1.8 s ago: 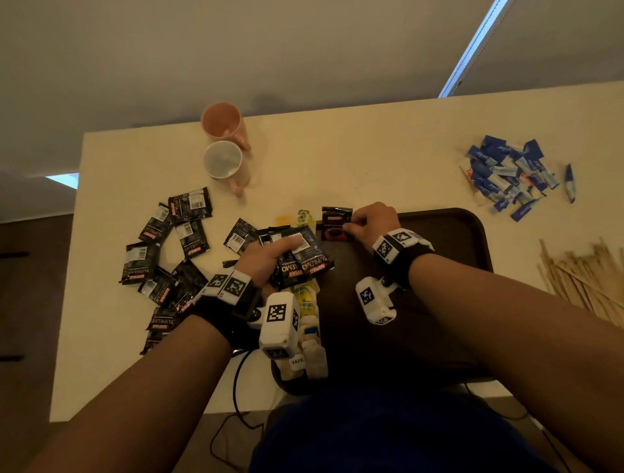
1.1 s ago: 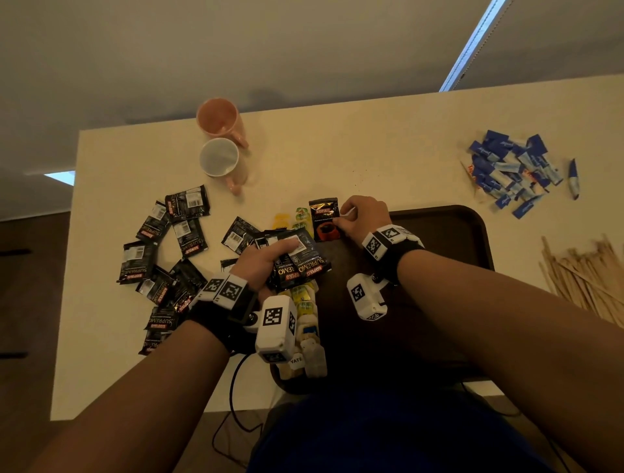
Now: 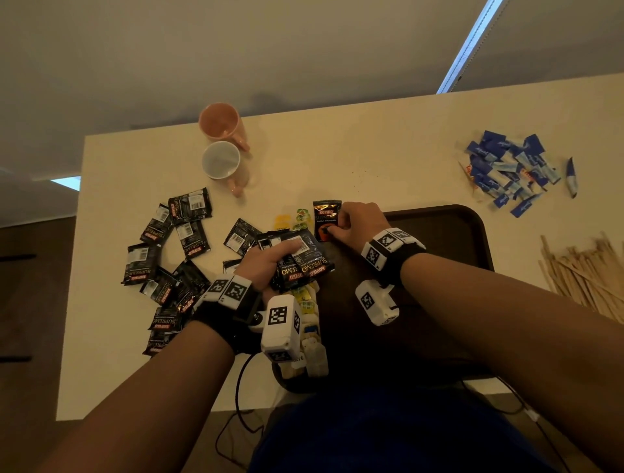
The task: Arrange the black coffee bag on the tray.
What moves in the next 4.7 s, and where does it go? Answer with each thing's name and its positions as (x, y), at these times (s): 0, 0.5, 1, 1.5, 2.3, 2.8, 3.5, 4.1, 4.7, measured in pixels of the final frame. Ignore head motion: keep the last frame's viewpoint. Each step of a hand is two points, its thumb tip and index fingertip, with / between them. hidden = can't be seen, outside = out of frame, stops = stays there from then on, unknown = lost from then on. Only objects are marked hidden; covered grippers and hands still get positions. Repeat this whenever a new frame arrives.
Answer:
stack of black coffee bags: (299, 257) (298, 261) (289, 268) (284, 266) (292, 261) (292, 263) (287, 260) stops
black coffee bag: hidden (330, 256) (335, 234) (326, 229) (321, 233) stops
black coffee bag: hidden hidden hidden hidden hidden (301, 282) (330, 251) (324, 252) (323, 246)
left hand: (306, 243)/(299, 252) (311, 228)/(308, 249) (296, 240)/(306, 243) (292, 241)/(301, 245) (302, 242)/(306, 249) (308, 231)/(306, 251) (288, 248)/(293, 253) (290, 251)/(292, 254) (286, 253)/(291, 253)
right hand: (329, 228)/(341, 226) (336, 242)/(327, 232) (346, 229)/(350, 231) (334, 221)/(343, 235) (336, 232)/(328, 224) (321, 275)/(310, 264) (340, 230)/(345, 228) (334, 226)/(342, 238) (326, 239)/(344, 231)

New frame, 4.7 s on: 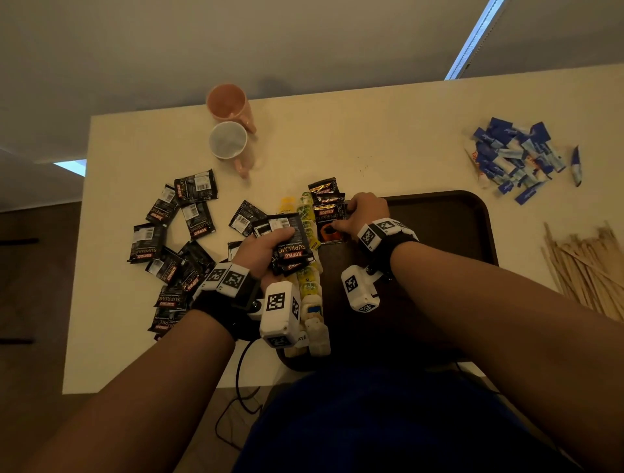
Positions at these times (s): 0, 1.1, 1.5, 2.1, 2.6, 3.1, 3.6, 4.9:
stack of black coffee bags: (290, 243) (298, 243) (303, 253) (294, 248) (292, 245) (291, 245) (298, 240) (293, 241)
black coffee bag: (331, 222) (331, 204) stops
black coffee bag: hidden hidden (317, 249) (337, 224) (330, 220) (329, 219) (331, 210) (331, 210)
left hand: (292, 232)/(297, 234) (310, 230)/(303, 235) (320, 224)/(312, 243) (298, 222)/(309, 235) (294, 230)/(307, 233) (294, 230)/(307, 232) (305, 228)/(299, 234) (294, 240)/(307, 235)
right hand: (331, 222)/(349, 215) (339, 224)/(335, 209) (331, 241)/(321, 233) (349, 228)/(351, 226) (335, 223)/(344, 231) (336, 219)/(346, 223) (345, 220)/(346, 214) (337, 223)/(345, 234)

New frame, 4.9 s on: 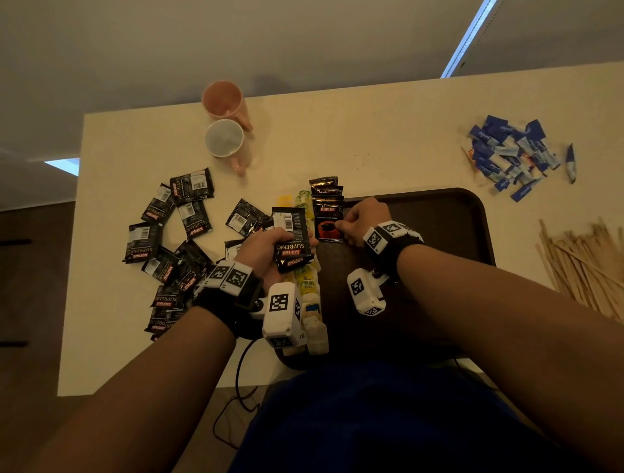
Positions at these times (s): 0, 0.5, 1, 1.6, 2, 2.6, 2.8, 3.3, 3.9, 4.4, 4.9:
stack of black coffee bags: (291, 240) (294, 241) (300, 251) (295, 264) (290, 258) (293, 254) (297, 251) (301, 251) (289, 258) (281, 262) (280, 264)
black coffee bag: (330, 223) (336, 235) (336, 235) (336, 235) (336, 235) (336, 235) (336, 235) hidden hidden hidden hidden
black coffee bag: hidden (294, 232) (313, 229) (324, 218) (340, 236) (332, 228) (331, 232) (331, 232) (331, 232) hidden hidden
black coffee bag: hidden hidden hidden hidden hidden hidden hidden (316, 240) (335, 212) (332, 235) (329, 233)
left hand: (292, 238)/(305, 234) (294, 239)/(302, 236) (311, 237)/(307, 237) (296, 231)/(309, 246) (289, 255)/(302, 243) (293, 254)/(305, 242) (301, 253)/(303, 243) (320, 241)/(310, 235) (286, 243)/(299, 247) (280, 245)/(296, 251) (277, 258)/(292, 252)
right hand: (335, 221)/(343, 232) (344, 220)/(351, 228) (349, 231)/(343, 215) (343, 221)/(338, 210) (349, 239)/(353, 235) (337, 230)/(346, 233) (346, 228)/(352, 231) (336, 243)/(320, 216) (354, 217)/(349, 207) (342, 234)/(347, 243) (333, 231)/(347, 242)

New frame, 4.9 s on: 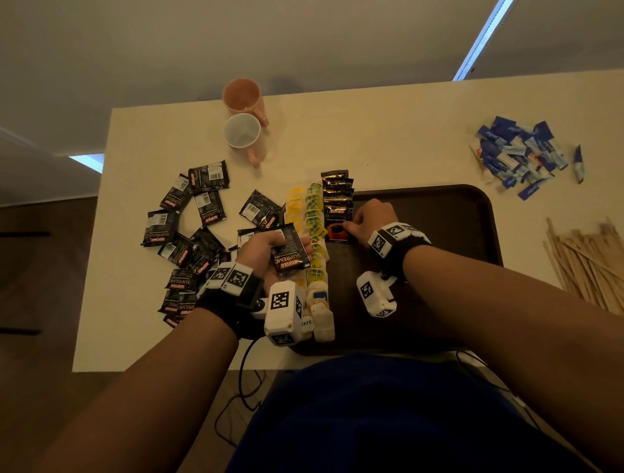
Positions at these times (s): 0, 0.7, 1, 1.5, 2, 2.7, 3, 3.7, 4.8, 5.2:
black coffee bag: (337, 223) (333, 211) (333, 211) hidden hidden hidden hidden hidden hidden hidden
black coffee bag: hidden (317, 239) (340, 220) (340, 234) stops
bunch of black coffee bags: hidden hidden hidden hidden hidden (239, 261) (235, 271) (233, 272) (227, 275) (227, 268)
left hand: (287, 242)/(302, 239) (316, 230)/(314, 238) (298, 227)/(301, 230) (284, 238)/(287, 240) (265, 238)/(270, 240) (182, 280)/(183, 275) (227, 320)/(217, 286) (235, 304)/(226, 284) (231, 300)/(216, 296) (219, 289)/(217, 289)
right hand: (341, 222)/(355, 233) (333, 233)/(321, 225) (354, 226)/(351, 224) (349, 225)/(352, 233) (346, 237)/(354, 240) (261, 248)/(266, 248) (251, 301)/(245, 244) (244, 305)/(250, 260) (242, 279)/(242, 262) (249, 262)/(245, 251)

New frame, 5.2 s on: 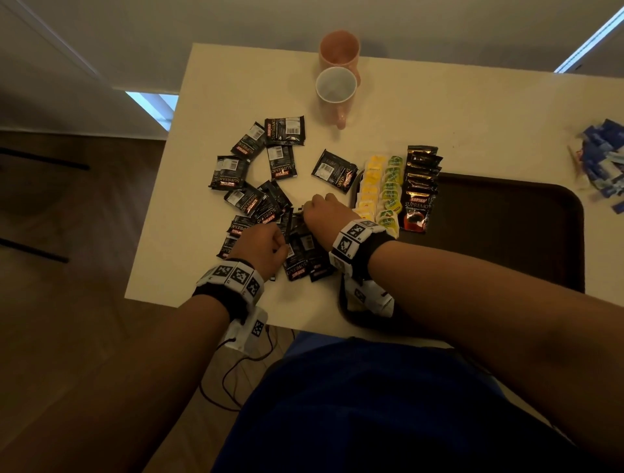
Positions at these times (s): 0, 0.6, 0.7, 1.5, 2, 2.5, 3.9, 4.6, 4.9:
bunch of black coffee bags: (297, 224) (307, 187) (311, 199) (404, 175) (412, 187) (383, 203) (388, 210) (384, 214) (380, 215)
black coffee bag: hidden hidden hidden hidden (433, 203) (453, 207) (423, 191) stops
black coffee bag: hidden hidden hidden hidden hidden hidden (475, 200) (512, 188) (471, 213)
left hand: (285, 245)/(283, 243) (296, 161)/(320, 193) (317, 162)/(329, 183) (412, 172)/(402, 178) (427, 185)/(427, 185) (388, 192)/(394, 200) (409, 206)/(400, 202) (387, 208)/(387, 202) (382, 211)/(386, 203)
right hand: (319, 222)/(315, 211) (328, 200)/(320, 185) (325, 211)/(316, 189) (422, 194)/(431, 175) (447, 213)/(434, 184) (463, 212)/(461, 205) (429, 210)/(424, 189) (451, 207)/(444, 197) (427, 229)/(431, 229)

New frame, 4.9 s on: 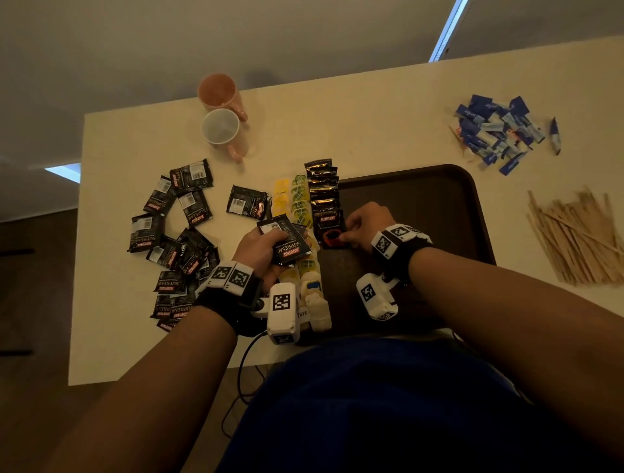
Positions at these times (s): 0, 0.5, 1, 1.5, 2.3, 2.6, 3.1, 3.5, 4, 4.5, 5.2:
black coffee bag: (330, 230) (326, 224) (324, 216) stops
black coffee bag: hidden hidden hidden (310, 231) (331, 245) (323, 239) (326, 237) (326, 247) stops
black coffee bag: hidden hidden hidden hidden hidden hidden hidden hidden (303, 234) (322, 224) (335, 241)
left hand: (288, 234)/(290, 225) (287, 236)/(288, 227) (292, 232)/(287, 224) (300, 221)/(300, 223) (282, 238)/(286, 231) (279, 239)/(282, 233) (284, 237)/(290, 229) (292, 233)/(293, 226) (290, 227)/(297, 227) (281, 242)/(289, 228) (278, 246)/(284, 231)
right hand: (341, 237)/(345, 234) (331, 232)/(346, 237) (338, 227)/(349, 230) (324, 234)/(307, 223) (341, 236)/(347, 240) (334, 230)/(344, 238) (334, 232)/(346, 239) (339, 225)/(345, 225) (321, 236)/(311, 227) (338, 226)/(330, 218) (342, 244)/(351, 250)

